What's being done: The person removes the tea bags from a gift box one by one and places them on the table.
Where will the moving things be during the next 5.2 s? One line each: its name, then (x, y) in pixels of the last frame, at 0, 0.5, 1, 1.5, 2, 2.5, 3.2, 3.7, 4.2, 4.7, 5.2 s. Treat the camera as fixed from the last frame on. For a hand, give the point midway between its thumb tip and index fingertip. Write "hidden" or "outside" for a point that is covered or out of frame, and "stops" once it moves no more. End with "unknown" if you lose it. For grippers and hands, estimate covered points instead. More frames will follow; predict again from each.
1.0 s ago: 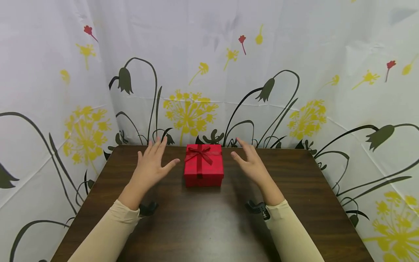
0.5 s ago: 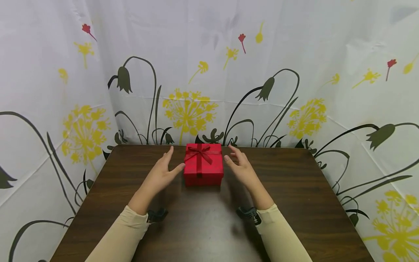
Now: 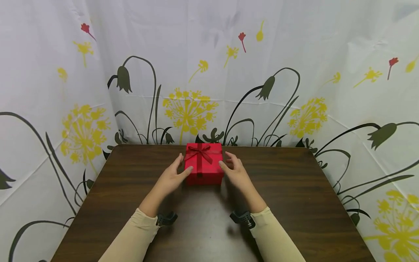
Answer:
red gift box lid with ribbon bow: (204, 158) (204, 158) (203, 159) (204, 159) (204, 159) (204, 158) (204, 151) (198, 151) (182, 153) (167, 157) (157, 158)
left hand: (179, 159) (182, 162) (183, 165) (183, 166) (181, 164) (181, 163) (180, 158) (173, 157) (157, 161) (141, 163) (132, 165)
right hand: (214, 156) (211, 162) (211, 163) (211, 163) (211, 163) (211, 162) (212, 154) (207, 156) (194, 159) (180, 164) (169, 169)

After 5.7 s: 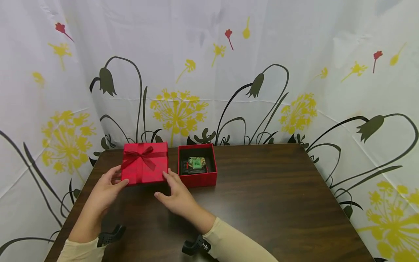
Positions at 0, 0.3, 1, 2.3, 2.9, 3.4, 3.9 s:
red gift box lid with ribbon bow: (145, 163) (146, 170) stops
left hand: (120, 172) (122, 178) (124, 178) (123, 176) (131, 166) (146, 155) (164, 152)
right hand: (152, 181) (152, 186) (152, 186) (152, 187) (156, 174) (174, 154) (187, 148)

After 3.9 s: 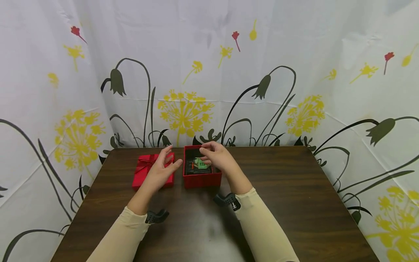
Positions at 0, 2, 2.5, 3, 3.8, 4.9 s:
green and black tea bag: (201, 164) (201, 164) (197, 165) (193, 165) (192, 165) (200, 156)
right hand: (193, 148) (191, 158) unknown

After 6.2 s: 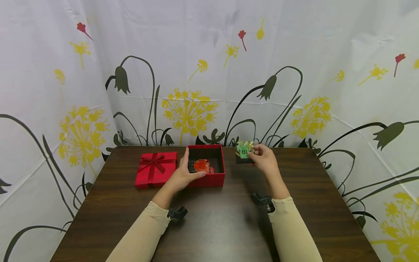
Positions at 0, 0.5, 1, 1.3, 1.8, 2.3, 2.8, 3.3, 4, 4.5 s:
green and black tea bag: (245, 151) (248, 157) (248, 160) (245, 163) (244, 165) (241, 162) stops
right hand: (240, 151) (245, 157) (244, 160) (242, 162) (238, 164) (235, 165) (236, 163) (237, 163) (234, 156) (222, 145)

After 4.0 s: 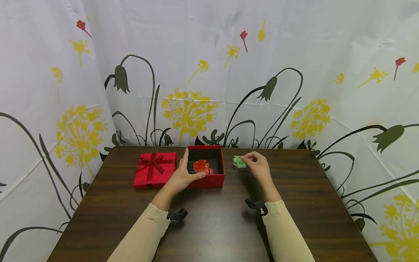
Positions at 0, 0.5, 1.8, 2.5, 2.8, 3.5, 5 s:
right hand: (234, 157) (222, 146) (194, 157) (191, 161) (191, 162) (191, 165) (194, 166)

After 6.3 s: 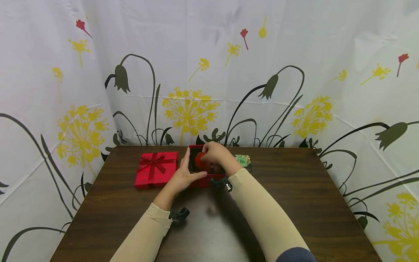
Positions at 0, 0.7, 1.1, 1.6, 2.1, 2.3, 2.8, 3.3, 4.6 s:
orange and black tea bag: (201, 161) (207, 154) (218, 149) (229, 149) (244, 151) (251, 150) (260, 151) (266, 157) (265, 163)
right hand: (196, 158) (203, 153) (211, 145) (225, 148) (240, 148) (247, 148) (256, 153) (262, 157) (258, 164)

